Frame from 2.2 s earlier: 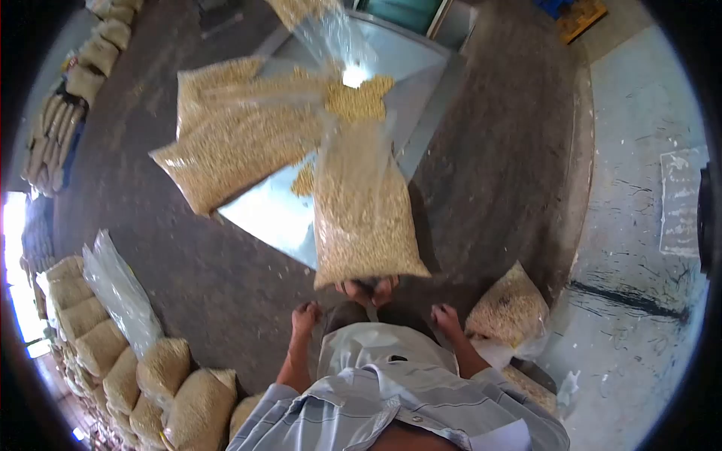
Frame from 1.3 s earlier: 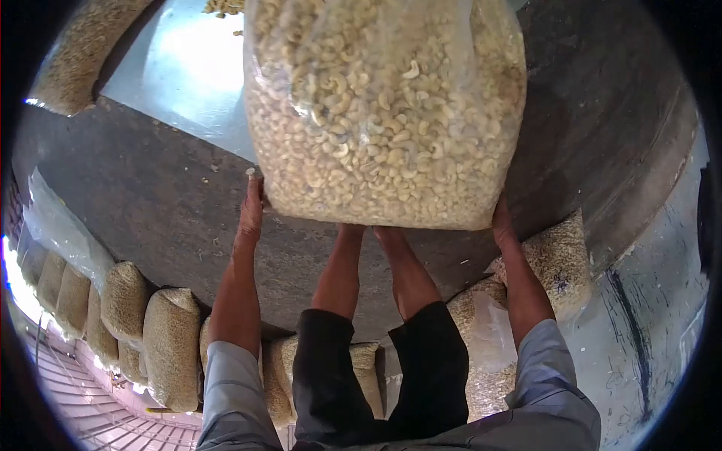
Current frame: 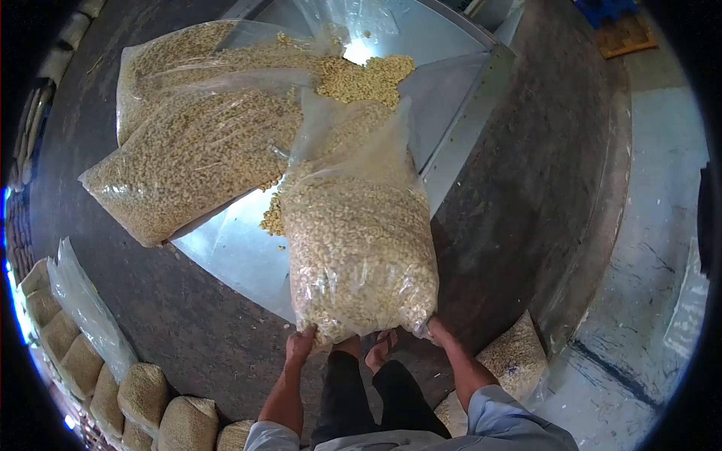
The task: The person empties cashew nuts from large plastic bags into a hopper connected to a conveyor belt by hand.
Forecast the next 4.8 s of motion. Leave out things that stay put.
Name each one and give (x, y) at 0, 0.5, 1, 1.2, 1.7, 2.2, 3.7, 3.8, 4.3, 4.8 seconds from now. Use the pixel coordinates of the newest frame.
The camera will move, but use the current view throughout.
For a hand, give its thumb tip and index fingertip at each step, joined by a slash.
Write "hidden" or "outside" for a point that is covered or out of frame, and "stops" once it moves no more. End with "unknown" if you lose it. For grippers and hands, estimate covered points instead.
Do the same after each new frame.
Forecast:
clear plastic cashew bag: (359, 231) (383, 257) (565, 262) (620, 295) (688, 305) hidden hidden hidden hidden (649, 153)
left hand: (312, 328)/(310, 337) (329, 392)/(328, 392) outside unknown
right hand: (426, 316)/(421, 320) (466, 334)/(459, 334) (584, 301)/(573, 305) (631, 308)/(616, 313) (681, 291)/(665, 299) unknown

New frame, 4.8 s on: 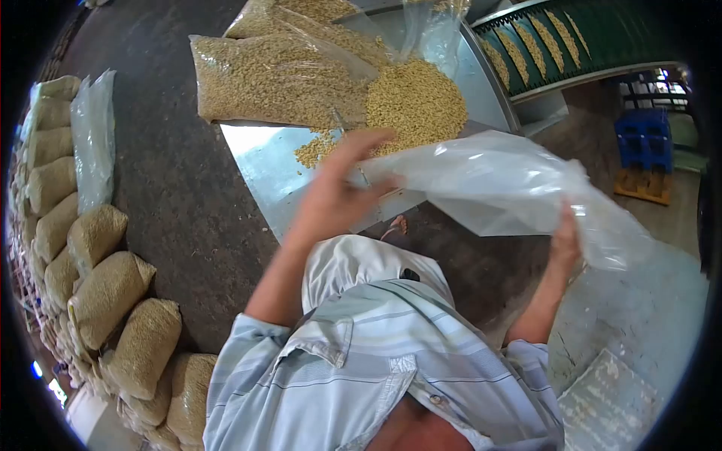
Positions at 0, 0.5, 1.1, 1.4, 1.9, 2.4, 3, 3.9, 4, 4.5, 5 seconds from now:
clear plastic cashew bag: (508, 189) (486, 166) (533, 152) (555, 142) (579, 156) (589, 226) (590, 227) (571, 214) (573, 207) (603, 148) (579, 113)
left hand: (392, 183)/(392, 141) (236, 178)/(237, 173) (317, 150)/(314, 152) (320, 159)/(318, 163) (337, 152)/(334, 157) (370, 116)/(362, 122) (432, 209)/(428, 213) (375, 226)/(376, 229) (385, 224)/(386, 227) (446, 194)/(451, 203) (459, 159)/(465, 169)
right hand: (557, 210)/(572, 196) (588, 198)/(595, 203) (612, 190)/(615, 197) (625, 164)/(631, 178) (654, 216)/(663, 230) (634, 278)/(640, 281) (627, 232)/(627, 233) (602, 211)/(611, 210) (605, 201)/(613, 200) (617, 137)/(625, 138) (576, 96)/(585, 92)

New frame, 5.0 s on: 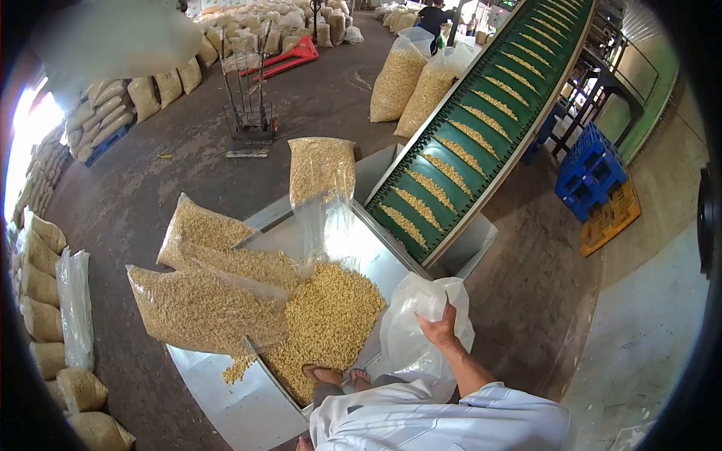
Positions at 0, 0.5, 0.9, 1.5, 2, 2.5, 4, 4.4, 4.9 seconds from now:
clear plastic cashew bag: (423, 333) (348, 393) (314, 441) (305, 446) outside outside outside outside outside
left hand: (304, 419)/(313, 427) (256, 429)/(261, 434) outside (174, 417)/(177, 416) (133, 374)/(138, 377) (145, 370)/(151, 373) (154, 374)/(160, 380) (170, 402)/(174, 406) (167, 385)/(172, 389)
right hand: (413, 311)/(430, 293) (332, 396)/(341, 385) outside/(315, 450) (267, 444)/(271, 437) outside outside outside outside outside

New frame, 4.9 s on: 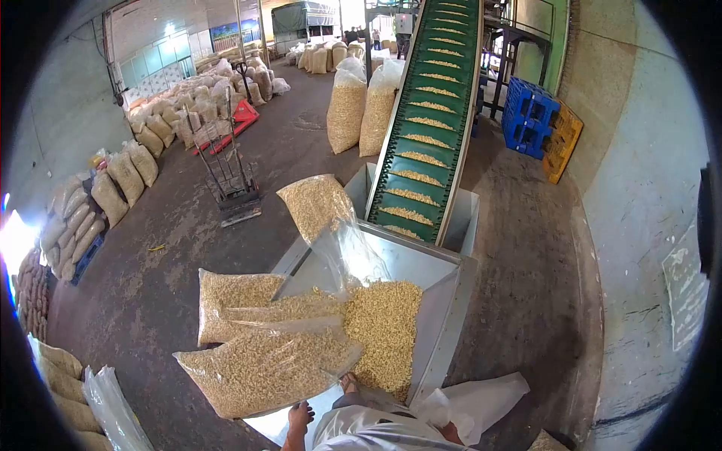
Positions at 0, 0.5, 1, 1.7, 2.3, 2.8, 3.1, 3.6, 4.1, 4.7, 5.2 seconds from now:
clear plastic cashew bag: (472, 406) (468, 411) (458, 420) outside outside hidden hidden hidden hidden hidden hidden
left hand: (305, 403)/(309, 406) (314, 425)/(314, 430) (304, 438)/(309, 442) outside outside unknown
right hand: (429, 426)/(436, 419) (423, 432)/(429, 424) (415, 441)/(421, 430) outside outside outside/(216, 445) (193, 449)/(189, 440) outside outside/(128, 447) (82, 400)/(84, 396) unknown

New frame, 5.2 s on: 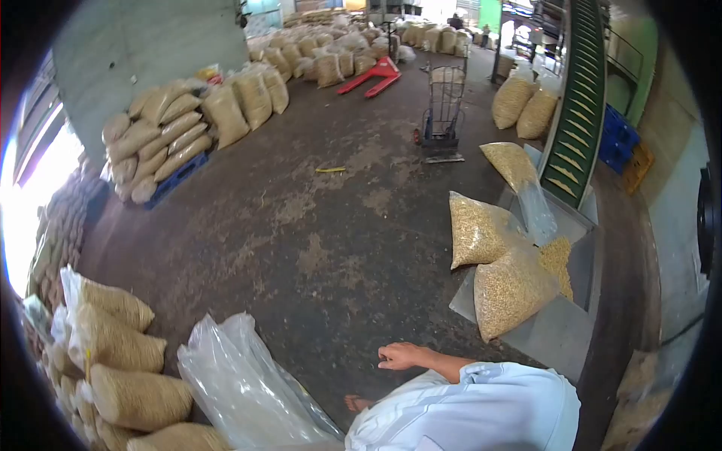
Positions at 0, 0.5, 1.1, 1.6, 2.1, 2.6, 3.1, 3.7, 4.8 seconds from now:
clear plastic cashew bag: outside (172, 363) (238, 342) (238, 342) (238, 342) hidden hidden hidden hidden
clear plastic cashew bag: (510, 288) (510, 288) (510, 288) (510, 288) (510, 288) (510, 288) (510, 288) (506, 290) (475, 293)

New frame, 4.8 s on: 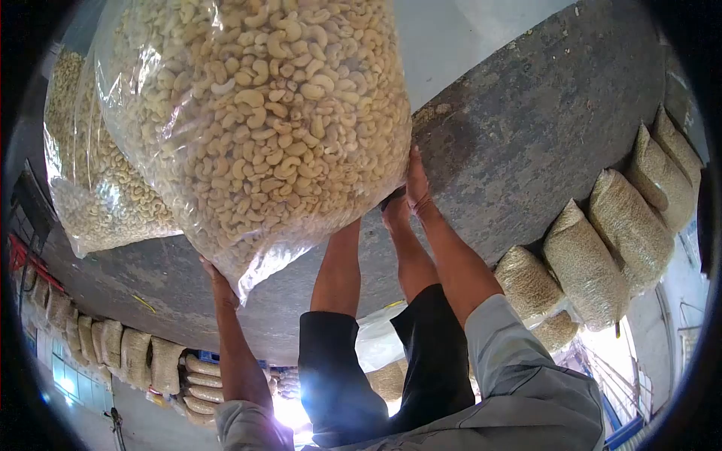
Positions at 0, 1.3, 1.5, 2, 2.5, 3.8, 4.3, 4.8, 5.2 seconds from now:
clear plastic cashew bag: (259, 118) (268, 15) outside outside outside hidden hidden hidden hidden
right hand: (423, 148)/(398, 149) (581, 65)/(513, 86) unknown

